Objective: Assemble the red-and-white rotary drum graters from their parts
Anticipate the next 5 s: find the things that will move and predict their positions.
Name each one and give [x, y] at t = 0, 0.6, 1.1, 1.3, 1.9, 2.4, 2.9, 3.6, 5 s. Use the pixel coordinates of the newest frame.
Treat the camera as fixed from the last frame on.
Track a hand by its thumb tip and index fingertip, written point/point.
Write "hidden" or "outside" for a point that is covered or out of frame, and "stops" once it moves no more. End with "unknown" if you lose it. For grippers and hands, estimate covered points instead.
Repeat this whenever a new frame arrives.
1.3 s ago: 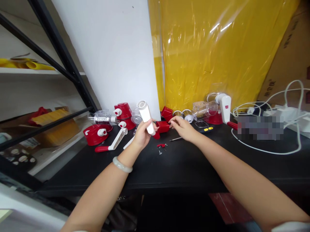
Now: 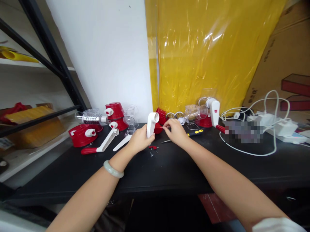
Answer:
white plastic crank arm: [151, 124] [155, 127] [155, 128] [155, 127] [154, 127] [154, 126] [153, 125] [149, 123] [145, 121]
black and yellow screwdriver: [192, 133] [192, 133] [192, 133] [192, 133] [192, 133] [192, 133] [192, 133] [187, 135] [185, 125]
left hand: [154, 135]/[152, 130] [156, 138]/[155, 134] [157, 139]/[156, 134] [157, 139]/[157, 134] [158, 138]/[157, 136] [157, 138]/[157, 136] [156, 137]/[156, 134] [151, 132]/[150, 131] [147, 127]/[145, 128]
right hand: [163, 128]/[164, 129] [166, 124]/[166, 127] [164, 124]/[164, 128] [164, 124]/[162, 126] [163, 125]/[160, 124] [163, 125]/[160, 125] [166, 122]/[162, 120] [194, 136]/[190, 133] [190, 129]/[190, 125]

